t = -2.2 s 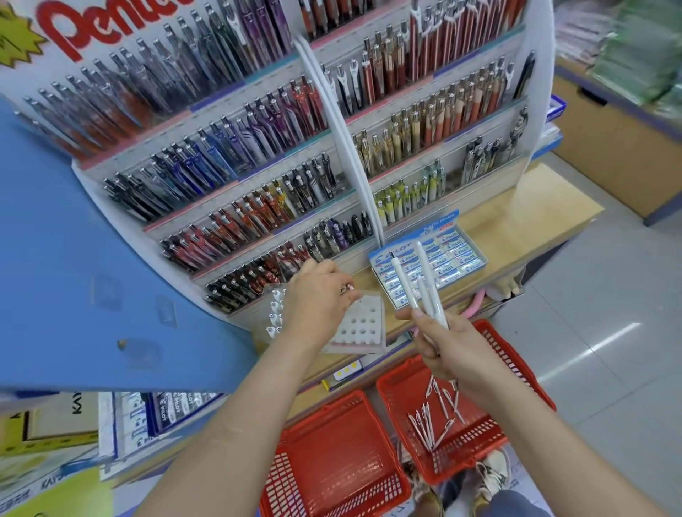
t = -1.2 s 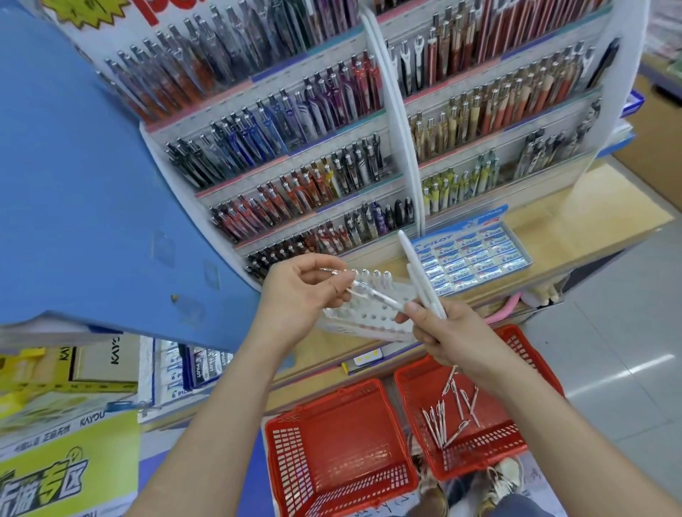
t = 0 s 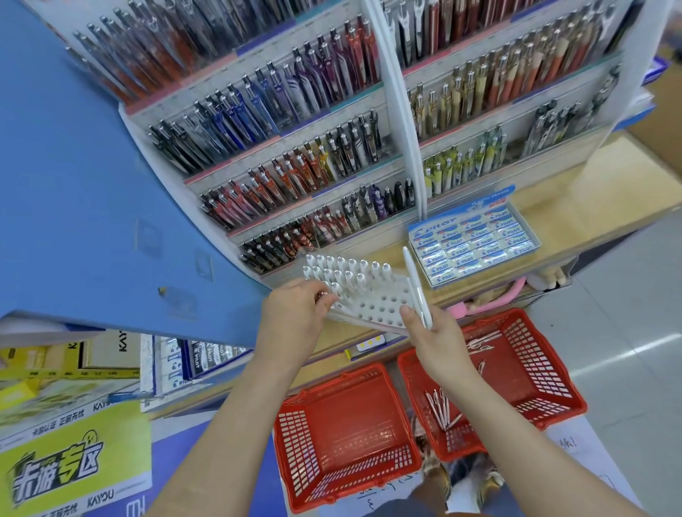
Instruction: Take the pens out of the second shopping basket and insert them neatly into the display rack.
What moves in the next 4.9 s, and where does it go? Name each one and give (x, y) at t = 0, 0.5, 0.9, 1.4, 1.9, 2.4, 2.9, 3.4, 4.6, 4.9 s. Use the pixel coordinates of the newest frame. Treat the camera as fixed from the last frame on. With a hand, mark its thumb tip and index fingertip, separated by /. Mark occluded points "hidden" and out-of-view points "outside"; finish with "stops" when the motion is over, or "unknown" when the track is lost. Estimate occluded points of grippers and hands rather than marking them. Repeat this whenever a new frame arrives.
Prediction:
white click pen: (416, 296) (420, 290) (440, 290) (409, 289) (368, 291) (336, 295) (344, 294) (346, 292) hidden hidden
white click pen: (417, 286) (422, 284) (463, 260) (495, 252) (440, 258) (431, 266) (426, 269) (417, 275) (365, 279) (334, 300)
left hand: (336, 289)/(329, 293) (342, 287)/(330, 287) (399, 299)/(401, 315) (363, 295)/(373, 309) (336, 293)/(337, 283) (335, 283)/(334, 279) (350, 288)/(349, 281) (356, 287)/(350, 279) (345, 270)/(347, 263) (317, 284)/(322, 285)
right hand: (403, 305)/(412, 333) (409, 300)/(414, 328) (430, 274)/(413, 279) (451, 261)/(432, 274) (424, 274)/(420, 297) (439, 284)/(419, 293) (437, 290)/(416, 292) (432, 294)/(416, 295) (388, 300)/(387, 285) (410, 304)/(416, 296)

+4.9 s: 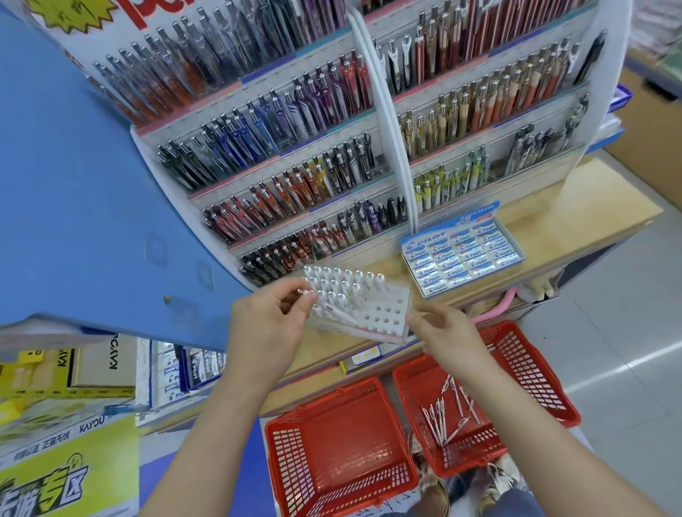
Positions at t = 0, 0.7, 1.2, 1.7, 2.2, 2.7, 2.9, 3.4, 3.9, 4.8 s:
white click pen: hidden hidden hidden hidden (449, 415) (443, 414) (443, 415) (470, 396) (540, 372) (431, 285)
white click pen: hidden hidden hidden hidden (453, 415) (446, 416) (445, 415) (471, 391) (544, 364) (482, 273)
white click pen: hidden hidden hidden hidden (478, 400) (464, 396) (461, 391) (489, 418) (558, 392) (538, 361)
white click pen: hidden hidden hidden (490, 388) (490, 388) (475, 384) (479, 383) (493, 381) (593, 355) (561, 254)
left hand: (315, 293)/(320, 294) (343, 303)/(342, 302) (339, 286)/(340, 285) (459, 380)/(467, 373) (447, 412)/(444, 411) (449, 415)/(439, 402) (451, 413)/(443, 399) (472, 390)/(471, 388) (542, 361)/(544, 363) (367, 265)/(385, 262)
right hand: (404, 313)/(409, 306) (396, 318)/(403, 312) (434, 312)/(425, 307) (568, 400)/(564, 397) (487, 403)/(491, 396) (470, 397)/(473, 392) (469, 399)/(469, 395) (479, 382)/(476, 394) (554, 365)/(540, 377) (496, 278)/(495, 313)

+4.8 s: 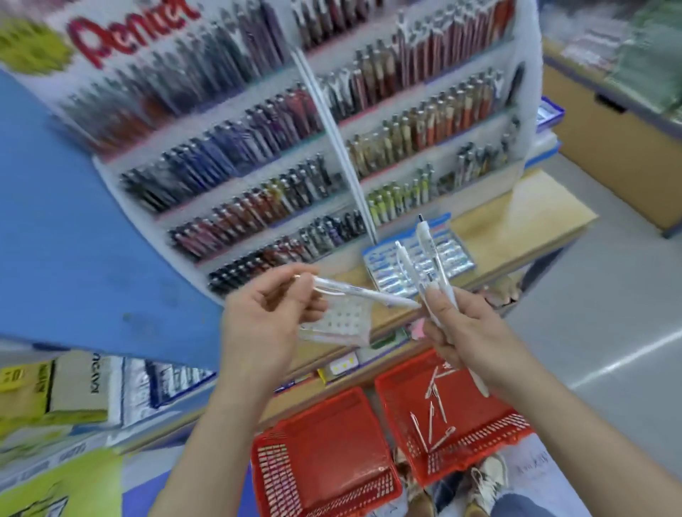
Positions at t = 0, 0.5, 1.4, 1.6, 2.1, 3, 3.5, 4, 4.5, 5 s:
white click pen: (362, 292) (295, 300) (318, 298) hidden hidden hidden hidden hidden hidden hidden
white click pen: (416, 279) (380, 288) (379, 294) (368, 296) (332, 299) (306, 308) (305, 306) hidden hidden hidden
white click pen: (464, 357) (409, 340) (419, 351) (420, 350) (409, 352) (409, 326) (391, 305) (362, 315) (310, 289) (334, 289)
white click pen: (436, 261) (374, 263) (377, 269) (364, 266) (344, 276) (379, 271) (355, 272) (335, 283) (368, 293) (371, 303)
left hand: (307, 277)/(320, 274) (288, 282)/(294, 279) (324, 292)/(321, 286) (325, 276)/(328, 271) (297, 281)/(300, 274) (306, 299)/(307, 294) (310, 294)/(307, 295) (317, 280)/(319, 277) (303, 270)/(302, 268) (337, 278)/(335, 279)
right hand: (428, 284)/(428, 316) (384, 288)/(376, 302) (388, 297)/(373, 312) (378, 297)/(366, 316) (369, 298)/(364, 319) (394, 297)/(378, 300) (380, 298)/(361, 311) (366, 307)/(347, 325) (400, 298)/(384, 308) (402, 311)/(383, 316)

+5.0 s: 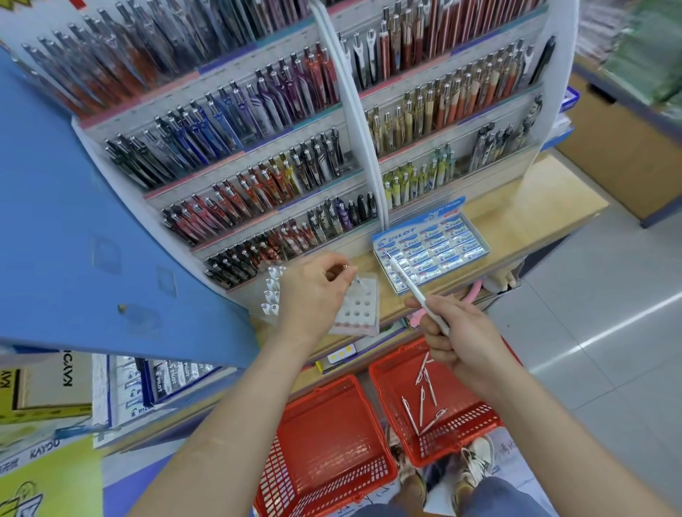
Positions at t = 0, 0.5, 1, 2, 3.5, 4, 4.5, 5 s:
white click pen: (417, 293) (414, 294) (387, 299) (338, 284) hidden hidden hidden hidden
white click pen: (422, 369) (422, 369) (422, 369) (422, 369) (422, 369) (422, 369) (427, 366) (437, 364)
bunch of white pens: hidden hidden hidden hidden (456, 344) (456, 344) (453, 349) (459, 371)
left hand: (355, 265)/(353, 266) (368, 266)/(355, 262) (361, 275)/(367, 270) (347, 274)/(341, 275) (435, 369)/(445, 363) (427, 397)/(426, 394) (434, 382)/(423, 375) (440, 374)/(437, 379)
right hand: (424, 300)/(403, 305) (425, 303)/(401, 309) (407, 305)/(401, 324) (375, 318)/(374, 314) (518, 368)/(511, 363) (467, 381)/(464, 368) (446, 352)/(443, 343) (451, 353)/(451, 363)

